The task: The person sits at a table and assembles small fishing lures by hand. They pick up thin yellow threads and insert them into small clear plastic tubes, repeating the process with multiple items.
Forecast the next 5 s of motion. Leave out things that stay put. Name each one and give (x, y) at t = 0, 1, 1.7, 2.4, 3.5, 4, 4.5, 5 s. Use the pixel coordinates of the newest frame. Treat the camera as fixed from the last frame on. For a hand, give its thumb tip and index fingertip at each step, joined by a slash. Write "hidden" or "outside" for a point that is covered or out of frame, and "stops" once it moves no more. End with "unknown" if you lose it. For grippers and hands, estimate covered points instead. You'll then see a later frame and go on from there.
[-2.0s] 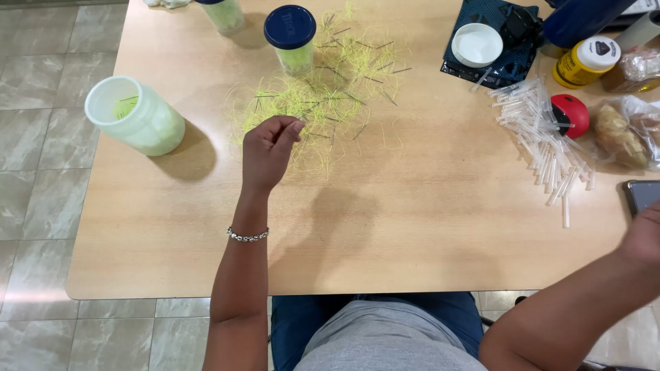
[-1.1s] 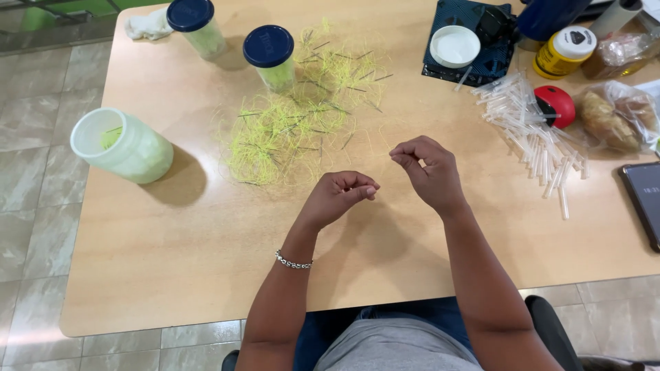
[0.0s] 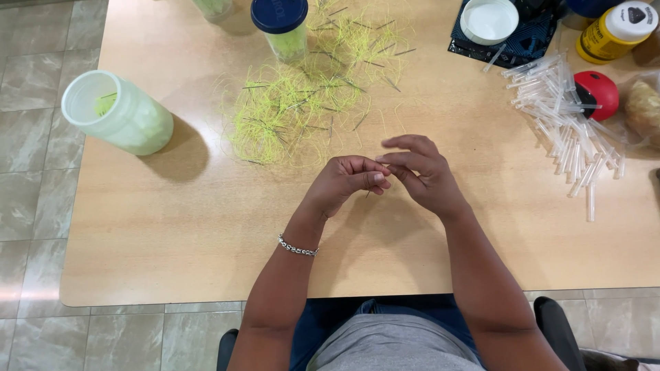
yellow thread with metal needle: (377, 179) (383, 184) (376, 160) (386, 159) (374, 160) (378, 167) (389, 172) (373, 163)
left hand: (383, 178)/(387, 171) (385, 180)/(392, 170) (374, 164)/(374, 147) (375, 159)/(388, 153) (373, 162)/(375, 145) (382, 171)/(383, 152) (390, 185)/(395, 167) (375, 164)/(374, 140)
right hand: (387, 167)/(382, 158) (390, 162)/(386, 161) (378, 168)/(378, 167) (392, 168)/(388, 169) (500, 158)/(476, 146) (407, 162)/(413, 143) (401, 157)/(399, 157) (386, 165)/(383, 164)

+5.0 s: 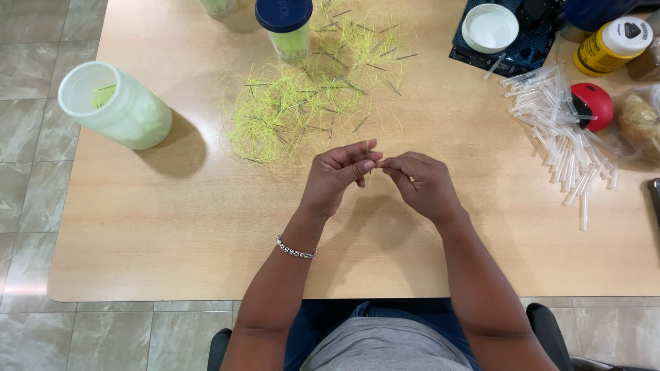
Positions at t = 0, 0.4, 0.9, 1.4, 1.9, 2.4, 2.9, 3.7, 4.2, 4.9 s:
yellow thread with metal needle: (372, 164) (372, 158) (371, 148) (363, 142) (384, 163) (388, 165) (381, 158) (389, 152) (370, 146) (392, 169)
left hand: (374, 164)/(373, 141) (374, 162)/(370, 138) (359, 157)/(375, 146) (364, 155)/(366, 138) (385, 175)/(386, 156) (381, 179)/(390, 165) (380, 168)/(381, 150) (377, 158)/(394, 152) (368, 155)/(370, 149) (385, 176)/(391, 170)
right hand: (385, 166)/(382, 165) (381, 176)/(374, 180) (503, 150)/(500, 159) outside (396, 160)/(395, 156) (400, 159)/(397, 157) (390, 163)/(390, 166) (407, 190)/(402, 197) (594, 137)/(578, 104) (405, 165)/(400, 162)

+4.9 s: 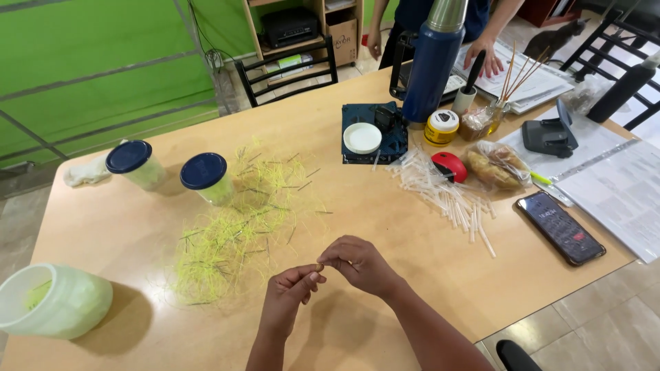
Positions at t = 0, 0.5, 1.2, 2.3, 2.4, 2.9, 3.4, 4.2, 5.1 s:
yellow thread with metal needle: (319, 268) (309, 268) (309, 263) (299, 259) (310, 263) (313, 267) (305, 263) (291, 255) (306, 267)
left hand: (316, 276)/(322, 268) (312, 281)/(315, 261) (307, 269)/(309, 265) (304, 267)/(302, 254) (309, 270)/(313, 261) (313, 278)/(318, 264) (305, 270)/(305, 266) (290, 263)/(291, 251) (309, 276)/(310, 259)
right hand: (325, 261)/(319, 261) (322, 266)/(312, 262) (313, 265)/(320, 277) (365, 233)/(352, 226) (326, 261)/(317, 254) (320, 263)/(316, 262) (317, 271)/(315, 274) (382, 224)/(379, 219) (315, 261)/(315, 259)

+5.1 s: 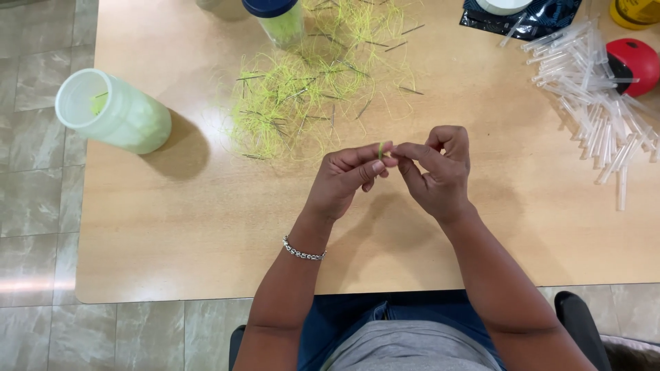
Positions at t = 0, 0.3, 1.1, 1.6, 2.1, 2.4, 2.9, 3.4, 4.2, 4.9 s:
yellow thread with metal needle: (382, 153) (369, 138) (393, 153) (398, 160) (388, 154) (387, 153) (384, 147) (391, 168) (389, 157) (367, 158)
left hand: (382, 164)/(387, 145) (378, 154)/(371, 128) (383, 166)/(400, 164) (384, 164)/(394, 164) (381, 160)/(386, 155) (385, 158)/(386, 154) (384, 158)/(384, 146) (388, 178)/(388, 170) (383, 158)/(381, 150) (376, 162)/(374, 150)
right hand: (396, 149)/(397, 147) (385, 153)/(385, 153) (391, 166)/(391, 177) (408, 160)/(400, 165) (396, 157)/(394, 156) (392, 157)/(394, 147) (389, 157)/(387, 151) (391, 171)/(385, 151) (397, 153)/(397, 153) (383, 173)/(379, 160)

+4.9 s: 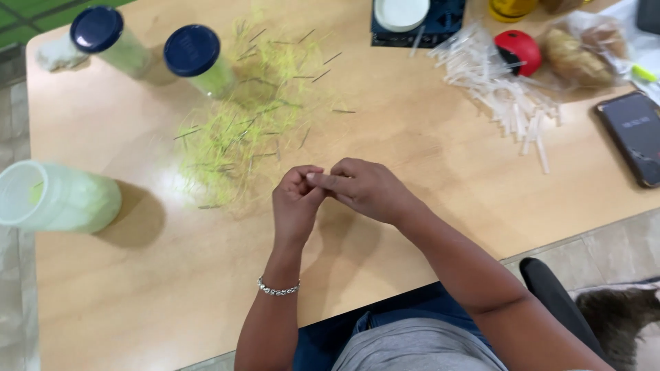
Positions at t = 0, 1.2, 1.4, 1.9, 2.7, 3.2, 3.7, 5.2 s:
yellow thread with metal needle: (312, 180) (402, 105) (421, 93) (427, 91) (376, 135) (310, 185) (302, 183) (308, 188)
small clear plastic tube: (417, 41) (417, 41) (417, 41) (410, 40) (325, 149) (289, 190) (278, 190) (278, 201)
left hand: (323, 182)/(319, 171) (398, 109)/(394, 98) (414, 86)/(410, 84) (395, 65)/(403, 61) (349, 143)/(345, 139) (312, 186)/(309, 192) (300, 187)/(303, 181) (311, 187)/(309, 183)
right hand: (330, 190)/(323, 179) (408, 103)/(410, 105) (428, 91)/(427, 94) (433, 89)/(431, 91) (382, 131)/(381, 132) (314, 184)/(313, 185) (307, 183)/(301, 180) (310, 183)/(307, 183)

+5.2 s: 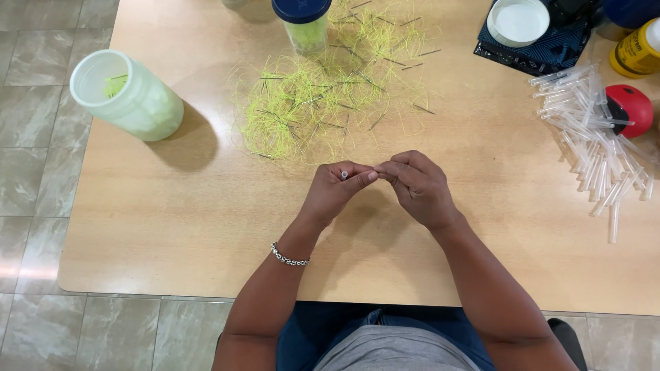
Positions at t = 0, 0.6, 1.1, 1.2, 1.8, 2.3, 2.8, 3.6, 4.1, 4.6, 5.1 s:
yellow thread with metal needle: (376, 173) (387, 162) (388, 165) (385, 167) (377, 174) (375, 178) (376, 178) (379, 176) (377, 176) (376, 176) (384, 177)
small clear plastic tube: (344, 175) (352, 169) (362, 170) (364, 171) (370, 177) (362, 181) (364, 180) (369, 177) (368, 177) (372, 176) (381, 177)
left hand: (381, 173)/(379, 168) (355, 166)/(376, 155) (371, 171)/(369, 180) (371, 172)/(368, 181) (378, 180)/(372, 187) (375, 182)/(376, 178) (375, 181)/(374, 160) (365, 181)/(370, 157) (369, 180)/(377, 168) (374, 178)/(377, 168) (382, 182)/(381, 173)
right hand: (380, 169)/(378, 167) (394, 161)/(391, 157) (393, 161)/(394, 160) (392, 163)/(392, 162) (386, 169)/(385, 170) (382, 173)/(381, 175) (388, 170)/(382, 173) (378, 187)/(377, 162) (388, 177)/(385, 169) (383, 179)/(378, 170) (390, 180)/(385, 174)

